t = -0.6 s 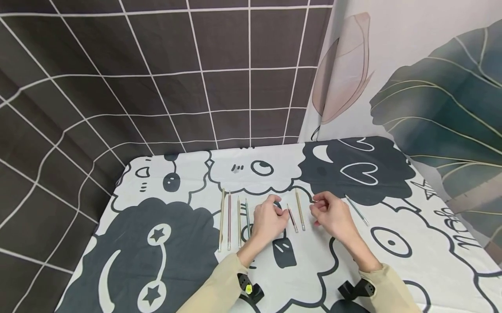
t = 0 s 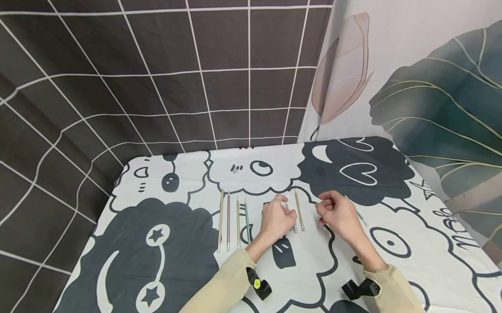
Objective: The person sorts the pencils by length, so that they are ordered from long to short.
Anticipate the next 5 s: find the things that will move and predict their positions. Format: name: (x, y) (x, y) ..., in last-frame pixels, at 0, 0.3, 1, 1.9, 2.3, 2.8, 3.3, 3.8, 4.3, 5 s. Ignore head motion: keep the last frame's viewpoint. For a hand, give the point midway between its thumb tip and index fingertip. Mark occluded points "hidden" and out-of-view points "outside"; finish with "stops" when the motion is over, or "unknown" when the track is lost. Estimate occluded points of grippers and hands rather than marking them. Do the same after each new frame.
short blue-green pencil: (359, 215) (359, 215) (359, 215) (359, 215) (359, 215) (359, 215) (359, 215) (355, 206) stops
left hand: (294, 206) (296, 207) (300, 204) (303, 206) (305, 207) (307, 208) (306, 207) (306, 209) (306, 208) (310, 211)
right hand: (324, 203) (328, 202) (337, 201) (344, 201) (358, 199) (366, 201) (367, 204) (363, 208) (361, 211) (361, 212)

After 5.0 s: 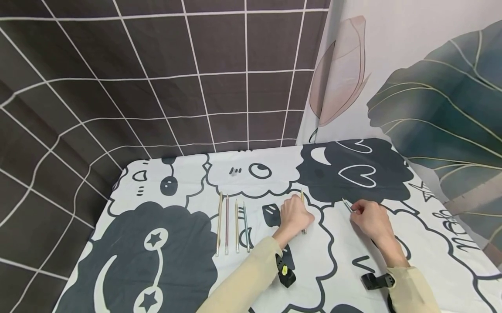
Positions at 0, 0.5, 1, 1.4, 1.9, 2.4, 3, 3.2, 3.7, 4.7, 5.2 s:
short yellow pencil: (304, 210) (305, 210) (302, 211) (293, 212) (283, 215) (274, 215) (263, 216) (262, 217) (258, 218) (255, 220) (254, 220)
short blue-green pencil: (350, 209) (351, 209) (347, 212) (338, 214) (328, 214) (319, 214) (300, 217) (296, 217) (285, 220) (267, 222) (265, 224)
left hand: (308, 214) (310, 212) (307, 212) (297, 212) (287, 213) (278, 216) (266, 217) (264, 217) (260, 219) (257, 221) (256, 223)
right hand: (360, 214) (361, 214) (355, 214) (346, 214) (333, 214) (326, 214) (308, 215) (303, 216) (292, 216) (274, 221) (273, 224)

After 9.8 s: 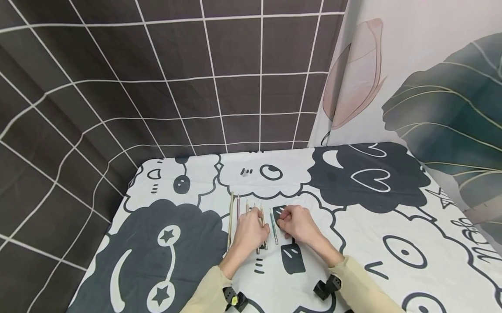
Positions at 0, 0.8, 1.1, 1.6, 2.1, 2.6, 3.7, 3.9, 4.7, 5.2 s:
very short red pencil: hidden (302, 225) (302, 225) (302, 225) (301, 223) (300, 220) (291, 222) (288, 222) (283, 224) (281, 225)
right hand: (283, 222) (307, 217) (309, 219) (307, 220) (306, 220) (307, 222) (295, 220) (293, 221) (287, 221) (285, 221)

